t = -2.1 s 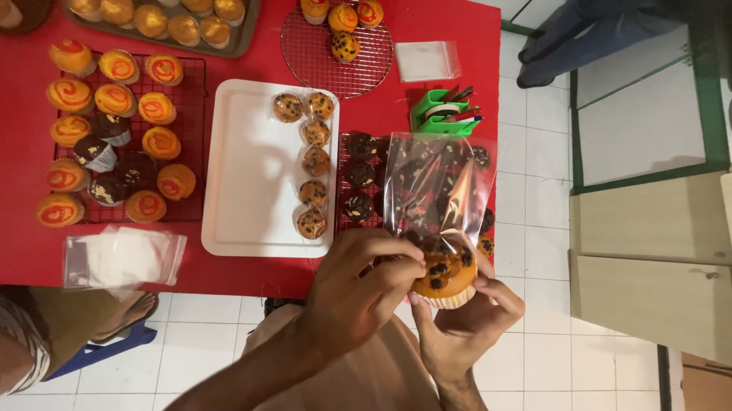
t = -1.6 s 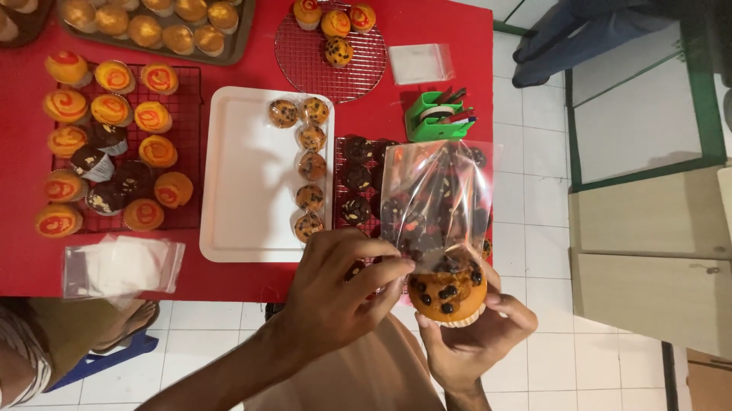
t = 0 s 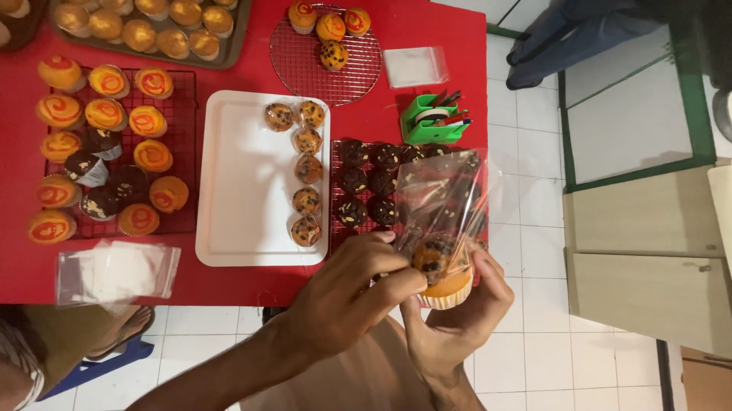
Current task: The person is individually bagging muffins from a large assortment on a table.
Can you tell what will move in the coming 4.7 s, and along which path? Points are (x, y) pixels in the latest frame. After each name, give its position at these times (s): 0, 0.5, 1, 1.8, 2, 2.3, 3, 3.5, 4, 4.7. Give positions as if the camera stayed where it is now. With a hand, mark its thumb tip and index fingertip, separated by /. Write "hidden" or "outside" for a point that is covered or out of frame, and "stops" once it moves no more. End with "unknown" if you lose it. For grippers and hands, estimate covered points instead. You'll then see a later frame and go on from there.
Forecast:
chocolate chip muffin: (443, 272) (451, 266) (459, 277) (476, 274) (481, 275) (455, 279) (427, 270) (398, 258) (375, 253) (371, 245)
clear plastic bag: (444, 213) (454, 223) (472, 240) (495, 246) (499, 247) (474, 240) (421, 227) (400, 225) (380, 231) (375, 235)
left hand: (402, 286)/(419, 282) (428, 304)/(439, 291) (433, 297)/(439, 196) (427, 301)/(415, 293) (426, 306)/(423, 299) (374, 345)/(398, 163) (455, 299)/(429, 200) (423, 287)/(405, 212) (403, 278)/(366, 206) (397, 274)/(356, 212)
right hand: (410, 284)/(478, 260) (418, 308)/(489, 260) (431, 310)/(496, 266) (474, 315)/(507, 262) (477, 318)/(513, 263) (432, 312)/(505, 262) (417, 288)/(481, 274) (404, 279)/(441, 253) (425, 293)/(383, 279) (400, 261)/(385, 250)

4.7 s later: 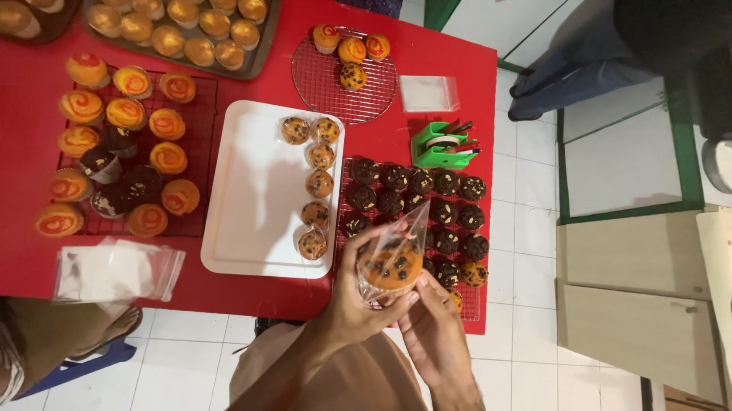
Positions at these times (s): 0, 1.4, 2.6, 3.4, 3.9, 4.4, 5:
chocolate chip muffin: (390, 265) (368, 264) (393, 265) (411, 286) (351, 286) (318, 251) (323, 256)
clear plastic bag: (395, 256) (371, 260) (395, 262) (411, 279) (351, 287) (333, 265) (336, 270)
left hand: (414, 296)/(381, 232) (410, 288)/(369, 221) (382, 303)/(357, 236) (368, 294)/(358, 288) (368, 361)/(329, 238) (294, 249)/(325, 223) (306, 251)/(336, 229)
right hand: (417, 282)/(402, 270) (404, 284)/(392, 272) (415, 287)/(400, 271) (427, 302)/(403, 286) (394, 301)/(387, 314) (388, 292)/(400, 277) (383, 298)/(387, 284)

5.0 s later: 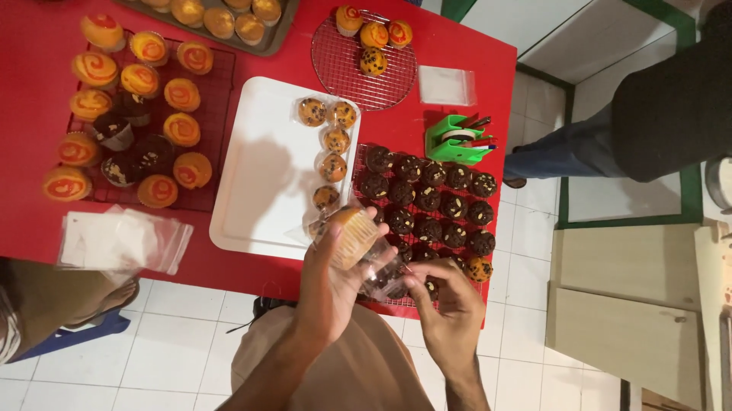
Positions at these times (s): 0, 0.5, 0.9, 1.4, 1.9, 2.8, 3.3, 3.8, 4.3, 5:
chocolate chip muffin: (351, 236) (354, 234) (352, 239) (353, 239) (338, 228) (372, 261) (391, 249) (412, 247) (436, 251) (447, 262)
clear plastic bag: (361, 251) (357, 246) (356, 250) (356, 251) (347, 243) (366, 268) (380, 252) (398, 253) (423, 258) (429, 264)
left hand: (336, 229)/(363, 210) (349, 217)/(370, 203) (340, 218)/(369, 218) (337, 218)/(372, 220) (323, 219)/(350, 201) (389, 253)/(377, 241) (322, 242)/(327, 208) (347, 264)/(337, 251) (366, 283)/(352, 286) (378, 313)/(387, 302)
right hand: (406, 282)/(411, 269) (402, 289)/(395, 274) (391, 299)/(390, 286) (397, 288)/(397, 281) (431, 290)/(423, 289) (406, 258)/(362, 248) (420, 252)/(380, 227) (418, 282)/(404, 229) (415, 269)/(415, 233) (417, 272)/(428, 239)

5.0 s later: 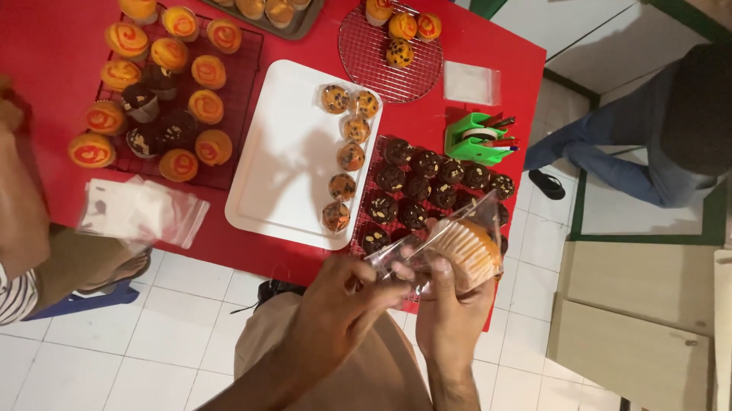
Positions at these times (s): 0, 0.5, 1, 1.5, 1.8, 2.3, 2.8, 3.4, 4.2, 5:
chocolate chip muffin: (465, 253) (461, 252) (460, 246) (464, 246) (479, 252) (498, 261) (509, 270) (513, 284) (516, 276) (515, 287)
clear plastic bag: (447, 253) (443, 255) (443, 248) (446, 246) (461, 251) (480, 260) (490, 269) (493, 280) (499, 275) (500, 282)
left hand: (392, 298)/(402, 287) (395, 293)/(406, 285) (409, 295)/(413, 291) (413, 285)/(411, 282) (418, 297)/(417, 286) (430, 286)/(425, 277) (440, 291)/(430, 282) (433, 287)/(434, 284) (446, 298)/(432, 291) (437, 286)/(436, 279)
right hand: (434, 261)/(447, 230) (438, 261)/(437, 233) (443, 253)/(437, 226) (439, 251)/(449, 230) (455, 256)/(468, 229) (473, 264)/(484, 236) (483, 276)/(490, 246) (481, 285)/(496, 255) (487, 280)/(491, 248) (479, 290)/(515, 264)

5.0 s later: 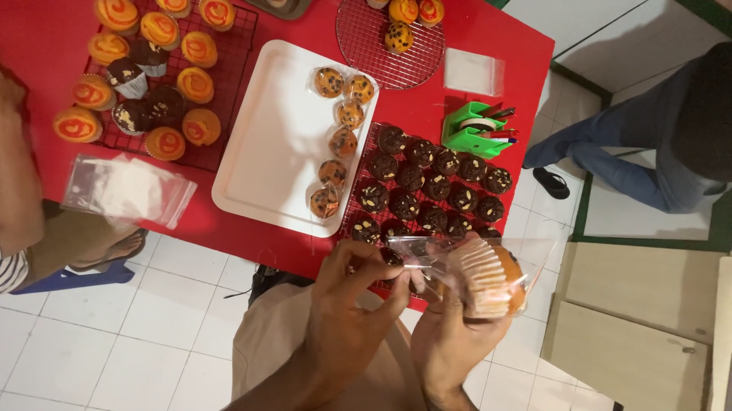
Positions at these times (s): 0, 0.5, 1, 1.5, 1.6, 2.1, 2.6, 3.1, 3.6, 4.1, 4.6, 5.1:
chocolate chip muffin: (488, 279) (495, 265) (495, 248) (451, 230) (450, 230) (425, 231) (425, 235) (415, 229) (420, 225) (418, 229) (406, 232) (410, 236)
clear plastic bag: (472, 273) (475, 262) (472, 247) (433, 233) (433, 234) (410, 234) (410, 236) (399, 230) (406, 226) (408, 220) (401, 229) (407, 228)
left hand: (406, 274)/(405, 266) (394, 277)/(394, 268) (251, 205)/(256, 197) (231, 192)/(229, 198) (233, 197)/(230, 203) (297, 268)/(280, 273) (322, 240)/(314, 244) (288, 258)/(291, 260) (302, 256)/(288, 257) (389, 246)/(385, 232) (359, 257)/(383, 246) (340, 266)/(366, 262)
right hand: (450, 280)/(492, 256) (459, 264)/(486, 240) (469, 251)/(476, 225) (434, 242)/(433, 216) (430, 238)/(428, 215) (410, 238)/(405, 222) (405, 243)/(405, 225) (397, 236)/(400, 216) (403, 232)/(402, 213) (394, 248)/(410, 218) (396, 254)/(397, 219) (403, 248)/(409, 221)

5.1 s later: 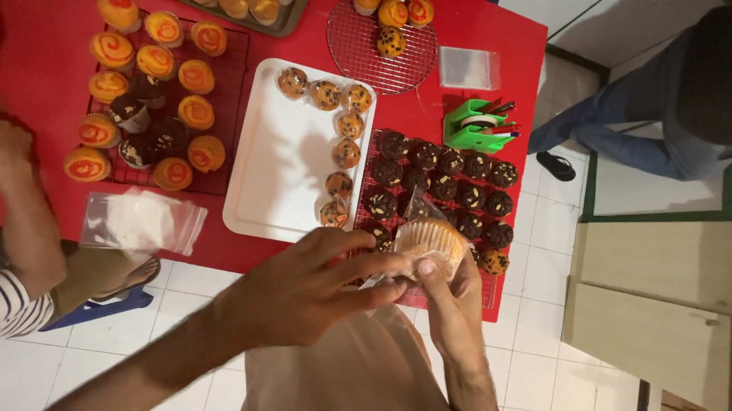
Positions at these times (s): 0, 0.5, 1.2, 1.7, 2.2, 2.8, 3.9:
chocolate chip muffin: (430, 250) (426, 257) (442, 254) (451, 264) (446, 266) (443, 263) (463, 276)
clear plastic bag: (428, 245) (426, 252) (443, 257) (453, 264) (447, 261) (445, 263) (461, 267)
left hand: (367, 292)/(393, 286) (419, 301)/(400, 295) (426, 281)/(415, 282) (441, 294)/(441, 296) (443, 301)/(426, 303) (436, 298)/(425, 294) (322, 293)/(329, 297)
right hand: (424, 264)/(427, 235) (415, 285)/(426, 246) (394, 346)/(453, 238) (429, 323)/(459, 251) (455, 311)/(447, 260) (421, 320)/(444, 256) (469, 304)/(454, 286)

